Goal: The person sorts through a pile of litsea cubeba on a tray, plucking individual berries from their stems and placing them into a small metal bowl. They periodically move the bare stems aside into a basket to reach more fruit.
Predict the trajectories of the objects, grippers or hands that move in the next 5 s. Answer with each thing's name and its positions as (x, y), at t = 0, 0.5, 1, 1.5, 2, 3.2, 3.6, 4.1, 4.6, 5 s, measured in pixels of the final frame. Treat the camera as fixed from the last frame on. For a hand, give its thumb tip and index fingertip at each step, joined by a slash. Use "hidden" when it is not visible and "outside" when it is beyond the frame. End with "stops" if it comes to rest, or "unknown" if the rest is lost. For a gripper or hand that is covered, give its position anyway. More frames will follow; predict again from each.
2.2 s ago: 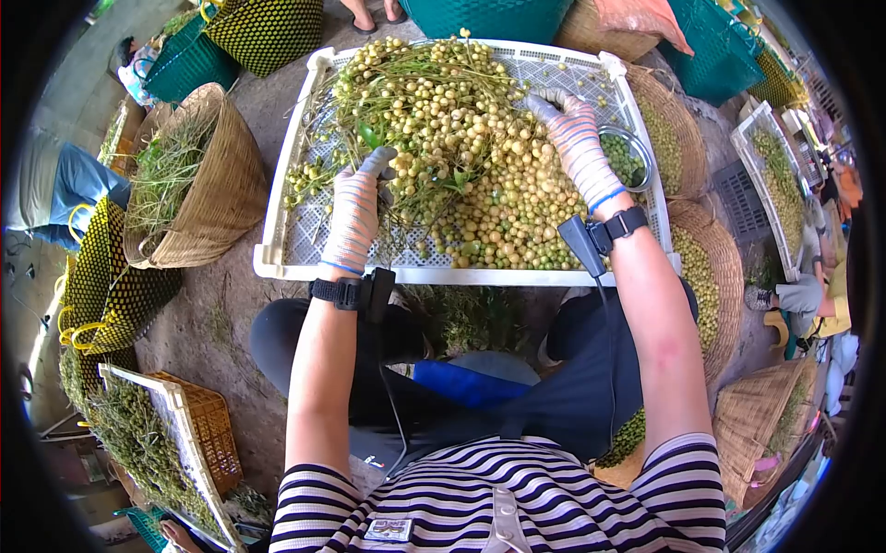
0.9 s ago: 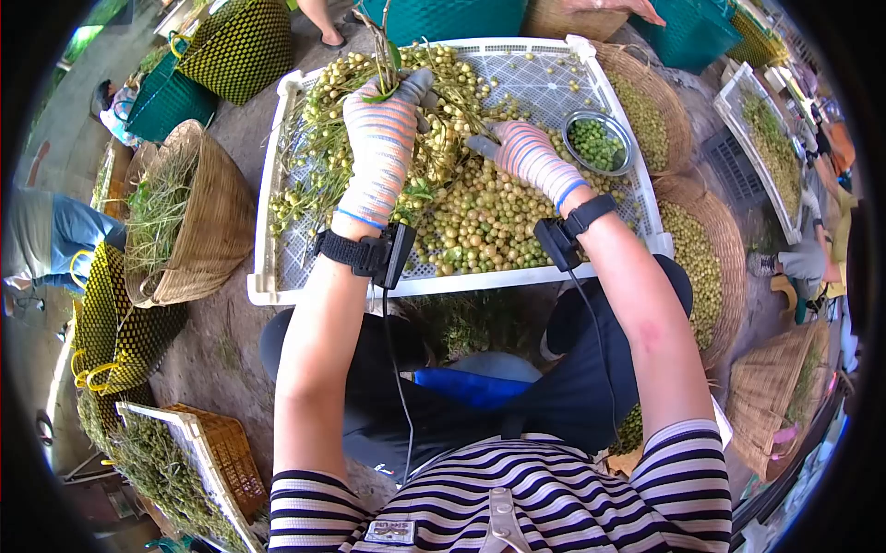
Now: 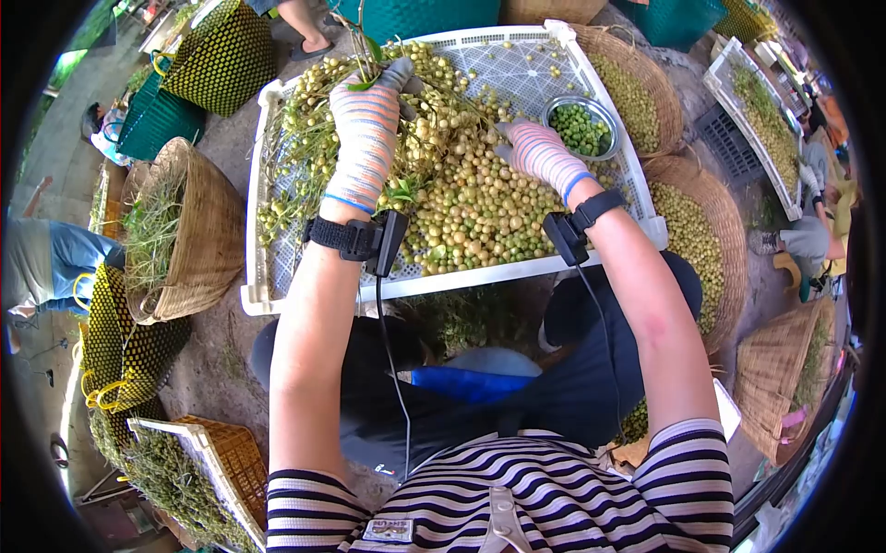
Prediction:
bunch of litsea cubeba stems: (370, 77) (386, 63) (364, 67) (405, 134) (423, 139) (320, 189) (216, 226) (221, 229) (251, 183) (394, 96)
left hand: (409, 63)/(408, 64) (428, 59)/(435, 68) (401, 51)/(408, 55) (434, 117)/(437, 130) (438, 124)/(447, 129) (326, 161)/(348, 170) (221, 196)/(242, 209) (239, 213)/(247, 211) (272, 169)/(270, 153) (431, 108)/(406, 102)
right hand: (496, 147)/(501, 126) (468, 101)/(447, 83) (448, 135)/(442, 100) (459, 161)/(454, 153) (481, 153)/(476, 143) (471, 175)/(489, 170) (380, 210)/(373, 208) (358, 264)/(356, 259) (342, 44)/(343, 32) (401, 88)/(402, 78)

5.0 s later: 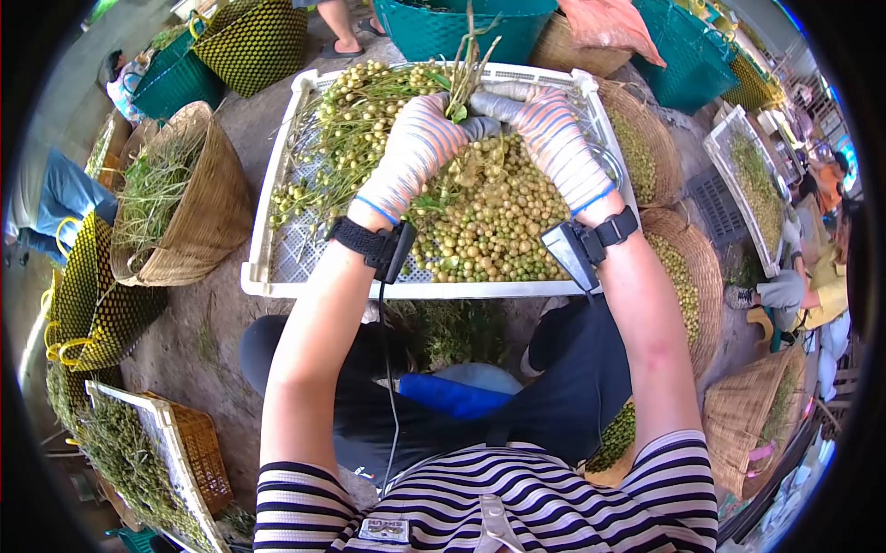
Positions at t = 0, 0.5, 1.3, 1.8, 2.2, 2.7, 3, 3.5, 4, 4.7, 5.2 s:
bunch of litsea cubeba stems: (455, 108) (478, 129) (427, 123) (448, 118) (452, 128) (442, 135) (399, 129) (309, 148) (254, 180) (404, 151) (402, 157)
left hand: (488, 127)/(462, 117) (518, 137)/(512, 138) (457, 116)/(456, 116) (485, 121)/(483, 122) (486, 123)/(487, 121) (475, 126)/(473, 128) (427, 113)/(429, 113) (335, 131)/(345, 128) (283, 160)/(295, 174) (444, 153)/(444, 146) (437, 153)/(438, 164)
right hand: (478, 102)/(476, 94) (511, 173)/(499, 156) (514, 169)/(518, 163) (471, 188)/(475, 172) (504, 168)/(505, 157) (517, 180)/(513, 167) (501, 179)/(513, 143) (496, 168)/(499, 153) (385, 175)/(387, 166) (448, 132)/(451, 125) (453, 201)/(460, 169)

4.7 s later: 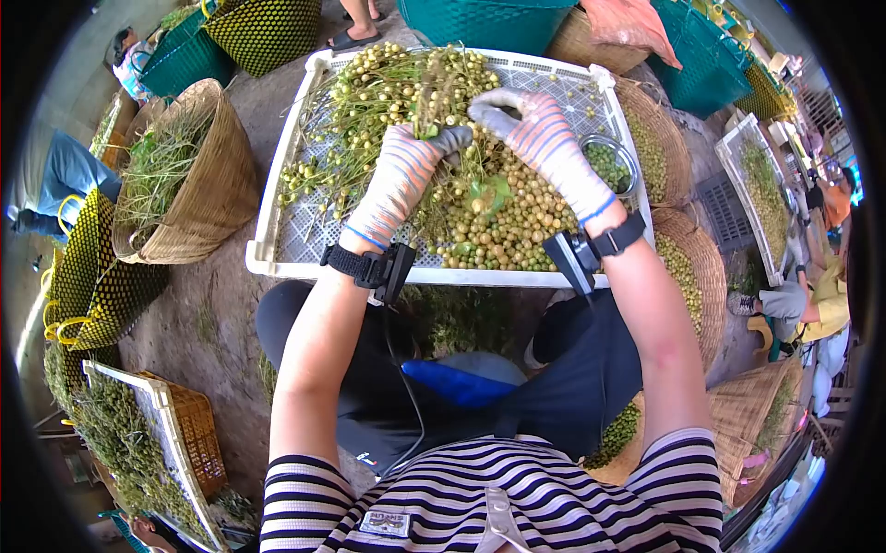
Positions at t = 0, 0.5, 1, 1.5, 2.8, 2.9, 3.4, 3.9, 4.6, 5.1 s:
bunch of litsea cubeba stems: (426, 131) (422, 137) (427, 146) (451, 151) (475, 157) (470, 155) (446, 148) (418, 149) (314, 175) (365, 202)
left hand: (467, 135)/(466, 128) (458, 136)/(458, 148) (446, 144)/(460, 144) (480, 149)/(484, 154) (507, 163)/(505, 162) (499, 164)/(504, 163) (439, 144)/(451, 157) (407, 145)/(413, 154) (319, 184)/(320, 181) (371, 201)/(375, 194)
right hand: (473, 115)/(476, 108) (472, 185)/(480, 153) (466, 171)/(473, 148) (492, 170)/(501, 154) (503, 142)/(504, 146) (502, 143)/(498, 141) (487, 183)/(488, 182) (515, 173)/(516, 169) (557, 149)/(559, 141) (449, 189)/(445, 185)

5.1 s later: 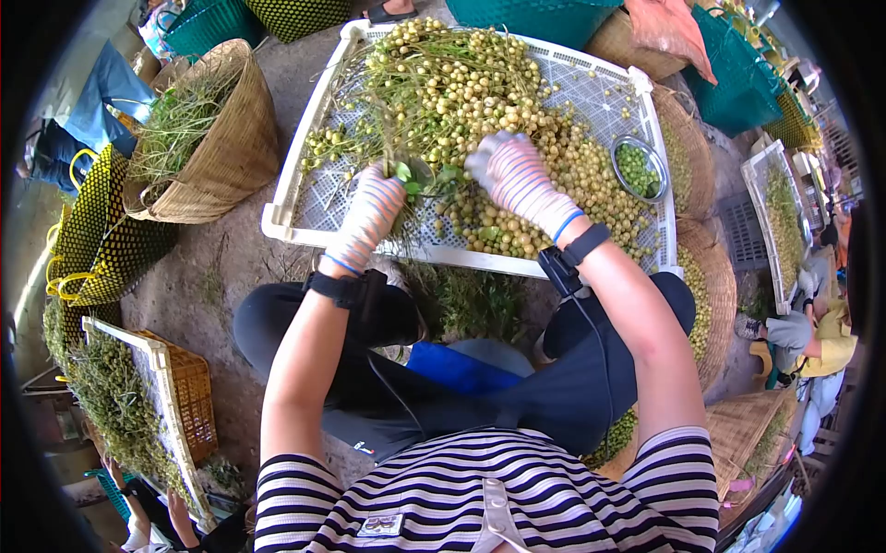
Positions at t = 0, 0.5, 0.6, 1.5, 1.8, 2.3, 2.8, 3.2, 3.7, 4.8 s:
bunch of litsea cubeba stems: (396, 174) (420, 108) (458, 75) (488, 91) (494, 87) (437, 64) (403, 79) (337, 69) (465, 128) (481, 133)
left hand: (402, 173)/(408, 167) (440, 117)/(449, 108) (486, 88)/(492, 74) (496, 92)/(516, 96) (510, 88)/(522, 87) (460, 59)/(468, 53) (410, 76)/(425, 65) (346, 62)/(350, 63) (487, 151)/(486, 137) (488, 130)/(501, 136)
right hand: (484, 170)/(480, 165) (584, 48)/(576, 44) (586, 44)/(578, 40) (526, 138)/(533, 127) (535, 133)/(539, 127) (551, 130)/(551, 125) (551, 122)/(566, 124) (527, 157)/(517, 132) (498, 141)/(500, 135) (560, 129)/(557, 139)

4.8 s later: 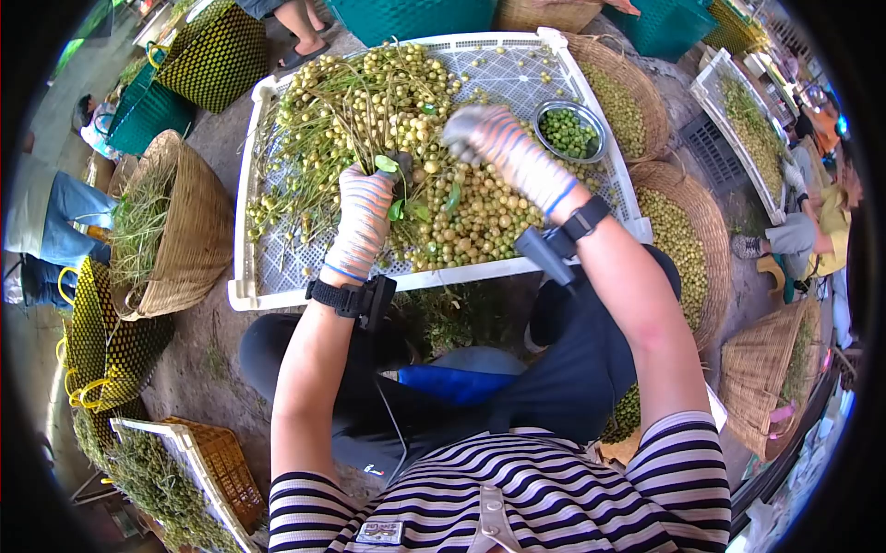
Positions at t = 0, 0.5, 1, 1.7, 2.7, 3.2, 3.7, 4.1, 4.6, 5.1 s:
bunch of litsea cubeba stems: (374, 163) (393, 163) (294, 164) (324, 138) (392, 96) (383, 84) (362, 80) (387, 95) (392, 102) (425, 111)
left hand: (380, 158)/(395, 158) (417, 164)/(420, 156) (319, 146)/(326, 140) (366, 133)/(358, 112) (415, 96)/(412, 79) (404, 82)/(402, 66) (397, 88)/(400, 79) (408, 106)/(415, 94) (406, 113)/(413, 104) (444, 116)/(443, 105)
right hand: (444, 131)/(448, 141) (428, 181)/(422, 162) (451, 155)/(442, 149) (419, 113)/(418, 100) (455, 125)/(467, 107) (473, 137)/(480, 103) (438, 127)/(440, 117) (474, 128)/(478, 124) (425, 127)/(421, 106) (487, 130)/(482, 122)

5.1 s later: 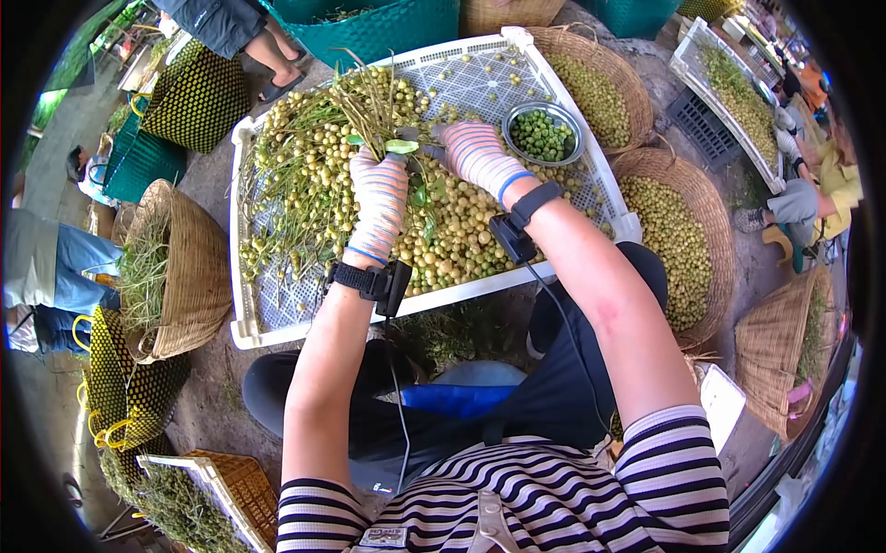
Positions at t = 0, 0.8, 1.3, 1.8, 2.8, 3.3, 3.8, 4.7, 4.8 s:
bunch of litsea cubeba stems: (381, 144) (335, 142) (300, 152) (274, 208) (295, 179) (306, 187) (302, 187) (288, 188) (289, 188)
left hand: (400, 145)/(397, 135) (359, 130)/(368, 123) (314, 129)/(318, 127) (297, 205)/(303, 189) (319, 169)/(323, 162) (331, 176)/(328, 165) (319, 174)/(309, 176) (308, 175)/(304, 166) (313, 176)/(310, 167)
right hand: (452, 148)/(446, 141) (394, 167)/(394, 158) (409, 158)/(439, 154) (450, 117)/(447, 104) (340, 155)/(332, 121) (355, 186)/(366, 176) (376, 169)/(395, 161) (424, 131)/(419, 127) (431, 123)/(430, 122)

